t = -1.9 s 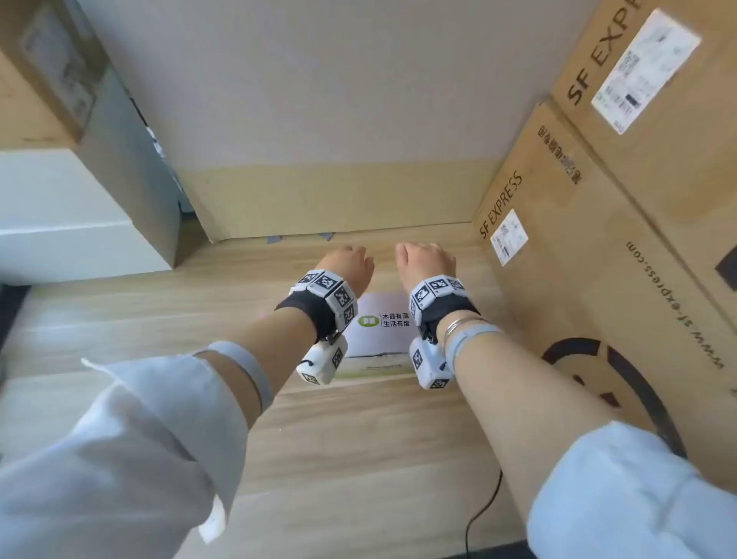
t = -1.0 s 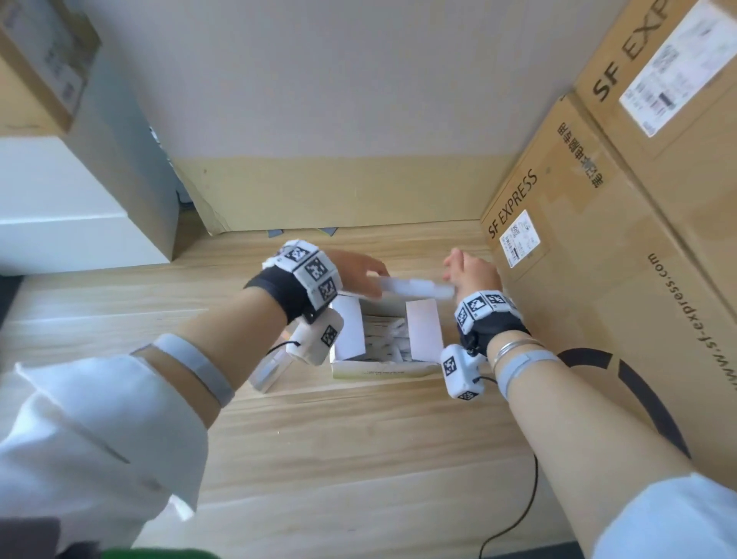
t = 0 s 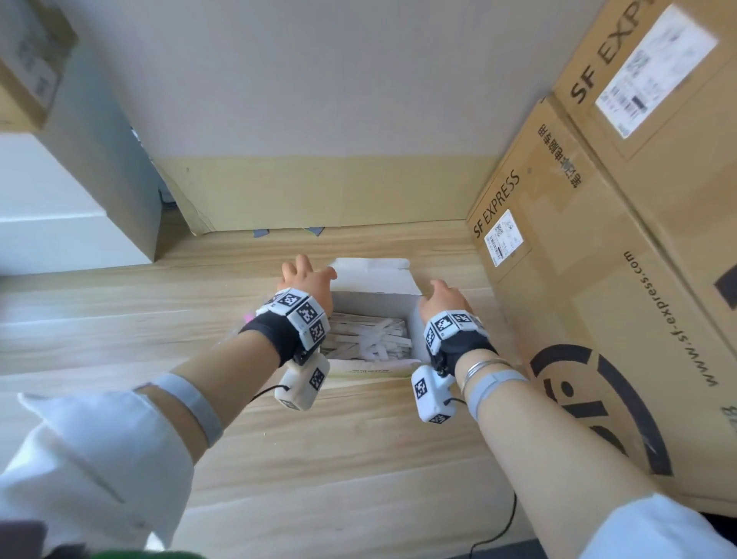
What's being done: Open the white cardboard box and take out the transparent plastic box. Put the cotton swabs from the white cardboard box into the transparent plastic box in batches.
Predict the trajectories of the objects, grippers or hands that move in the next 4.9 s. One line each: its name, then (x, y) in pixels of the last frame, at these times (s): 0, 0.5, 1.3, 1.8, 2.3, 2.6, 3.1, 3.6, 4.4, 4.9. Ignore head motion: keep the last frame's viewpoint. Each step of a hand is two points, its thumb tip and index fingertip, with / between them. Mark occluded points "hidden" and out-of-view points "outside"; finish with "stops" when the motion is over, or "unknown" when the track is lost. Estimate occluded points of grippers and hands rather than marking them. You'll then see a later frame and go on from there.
white cardboard box: (372, 332) (382, 333) (362, 322) (362, 322) (362, 322) (362, 322) (383, 326) (392, 324) (386, 323) (383, 323)
transparent plastic box: (250, 318) (250, 318) (248, 335) (231, 313) (251, 324) stops
left hand: (309, 297)/(333, 274) (331, 315)/(343, 282) (255, 295)/(256, 291) (237, 251)/(241, 274) (253, 270)/(249, 270) (319, 281)/(320, 264) (337, 317)/(326, 273) (336, 331)/(339, 292) stops
right hand: (426, 299)/(434, 282) (436, 319)/(435, 303) (294, 303)/(304, 292) (280, 282)/(283, 265) (296, 286)/(297, 286) (364, 293)/(357, 302) (392, 314)/(377, 315) (376, 338)/(380, 310) (380, 361)/(373, 353) (378, 361)/(377, 360)

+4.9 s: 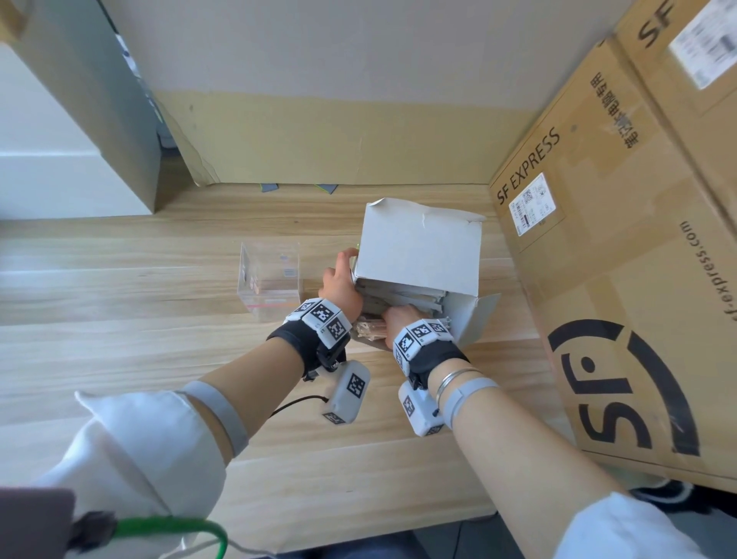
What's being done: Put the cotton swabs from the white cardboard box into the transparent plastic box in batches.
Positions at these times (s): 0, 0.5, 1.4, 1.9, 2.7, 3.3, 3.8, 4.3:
white cardboard box: (415, 287) (392, 283) (355, 283) (355, 283) (355, 283) (403, 283) stops
bunch of wrapped cotton swabs: (372, 328) (402, 269) (360, 215) (285, 233) (279, 253) (274, 267) stops
left hand: (351, 290)/(357, 254) (343, 287)/(334, 245) (280, 232)/(295, 208) (237, 245)/(248, 237) (290, 228)/(303, 209) (348, 283)/(330, 247) (333, 292)/(332, 282) (333, 292)/(329, 280)
right hand: (394, 328)/(392, 327) (376, 278)/(386, 270) (329, 190)/(339, 216) (249, 217)/(262, 219) (352, 233)/(349, 235) (402, 284)/(396, 274) (380, 317)/(377, 288) (376, 324)/(369, 310)

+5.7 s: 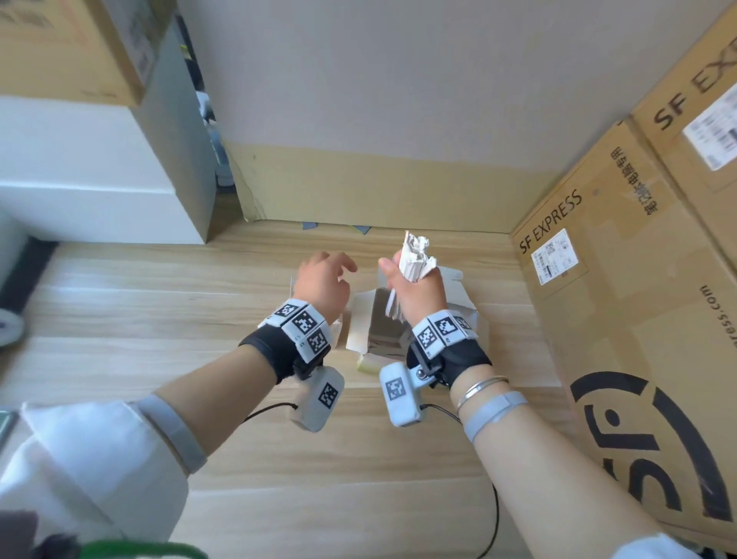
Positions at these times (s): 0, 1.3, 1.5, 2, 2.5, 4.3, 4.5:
white cardboard box: (405, 323) (405, 323) (405, 323) (405, 323) (405, 323) (441, 323) (442, 323)
transparent plastic box: (335, 328) (304, 315) (302, 317) (309, 319) (324, 310) stops
bunch of wrapped cotton swabs: (410, 267) (321, 281) (321, 293) (325, 300) hidden hidden hidden
left hand: (335, 280)/(352, 267) (291, 277)/(299, 277) (293, 276)/(302, 279) (311, 285)/(308, 277) (361, 278)/(371, 258) (371, 328)/(379, 290) (370, 328)/(380, 288)
right hand: (381, 260)/(392, 273) (306, 280)/(312, 264) (309, 295)/(306, 286) (322, 287)/(326, 279) (413, 286)/(402, 294) (408, 344)/(407, 331) (404, 360)/(408, 345)

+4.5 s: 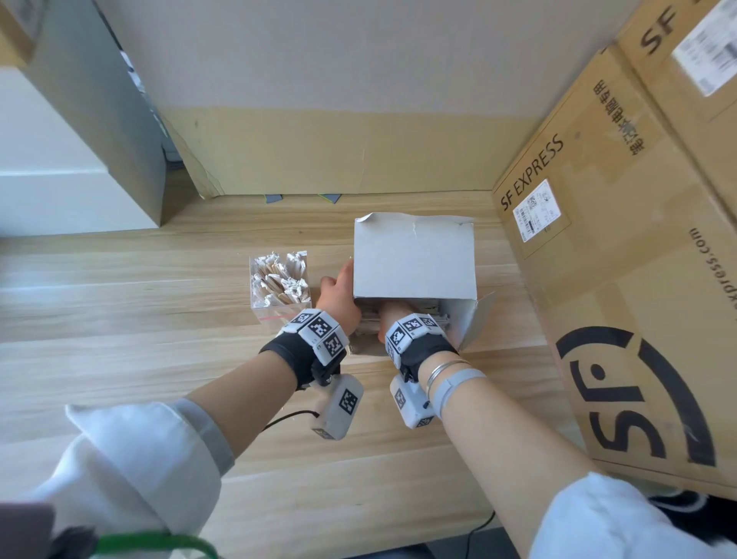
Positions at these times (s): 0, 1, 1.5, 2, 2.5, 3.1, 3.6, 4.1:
white cardboard box: (413, 293) (402, 300) (384, 299) stops
transparent plastic box: (280, 290) (280, 290) (280, 290) (250, 305) (241, 301) (240, 298) (248, 296) (275, 297)
bunch of wrapped cotton swabs: (428, 315) (417, 290) (368, 244) (291, 242) (281, 262) (272, 271) hidden hidden
left hand: (343, 303)/(352, 260) (347, 287)/(348, 271) (313, 271)/(298, 236) (267, 263)/(271, 250) (255, 268)/(271, 254) (262, 257)/(270, 249) (261, 233)/(270, 249) (298, 241)/(296, 223)
right hand: (384, 333)/(388, 317) (401, 272)/(404, 274) (348, 202)/(357, 238) (272, 203)/(271, 223) (253, 267)/(258, 269) (268, 259)/(262, 227) (300, 251)/(293, 226) (392, 270)/(372, 273)

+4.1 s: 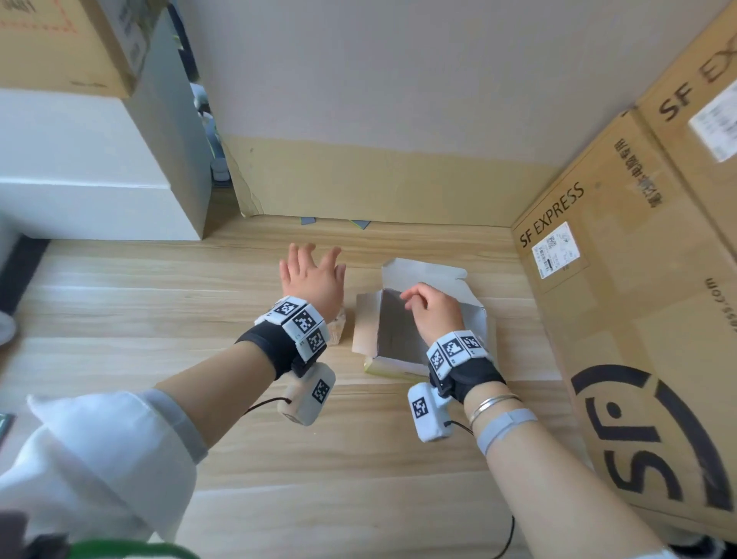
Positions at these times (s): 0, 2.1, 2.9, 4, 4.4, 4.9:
white cardboard box: (420, 328) (451, 319) (438, 323) (414, 310) stops
transparent plastic box: (335, 326) (335, 326) (335, 326) (310, 316) (305, 315) (284, 313)
bunch of wrapped cotton swabs: hidden (397, 345) (424, 292) (342, 270) (339, 271) (333, 292)
left hand: (338, 263)/(336, 246) (381, 323)/(389, 285) (381, 300)/(378, 267) (318, 282)/(322, 268) (317, 283)/(321, 269) (333, 262)/(337, 253)
right hand: (421, 296)/(402, 298) (411, 343)/(411, 336) (401, 302)/(404, 301) (323, 251)/(324, 275) (313, 260)/(321, 272) (314, 307)/(321, 288)

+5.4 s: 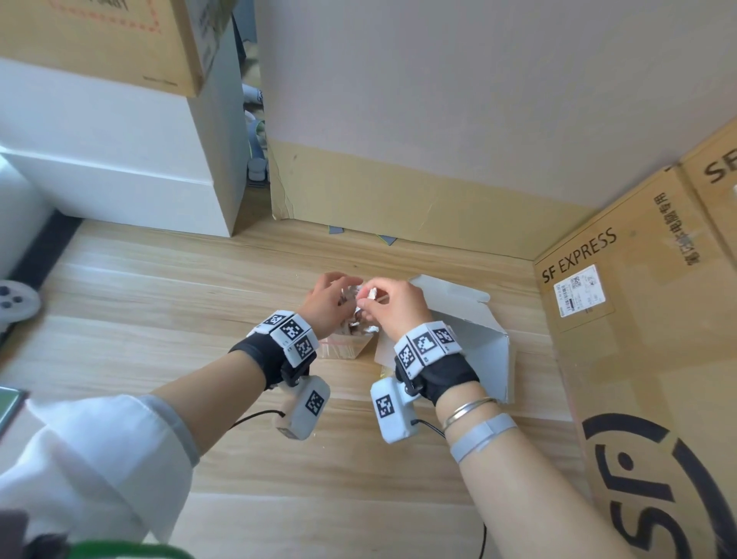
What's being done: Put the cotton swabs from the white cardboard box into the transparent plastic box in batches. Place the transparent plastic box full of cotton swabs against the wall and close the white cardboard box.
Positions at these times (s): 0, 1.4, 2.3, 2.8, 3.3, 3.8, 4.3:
white cardboard box: (466, 345) (466, 345) (466, 345) (466, 345) (466, 345) (458, 346) (424, 364)
transparent plastic box: (347, 334) (339, 330) (367, 255) (375, 251) (385, 252) (376, 254) (376, 254)
left hand: (356, 299)/(361, 281) (334, 292)/(325, 257) (360, 216)/(351, 192) (362, 222)/(359, 199) (388, 220)/(396, 205) (423, 307)/(407, 277) (356, 340)/(361, 309)
right hand: (360, 300)/(357, 299) (343, 297)/(350, 261) (385, 209)/(382, 220) (392, 212)/(395, 219) (422, 233)/(411, 242) (450, 292)/(436, 298) (455, 325)/(468, 305)

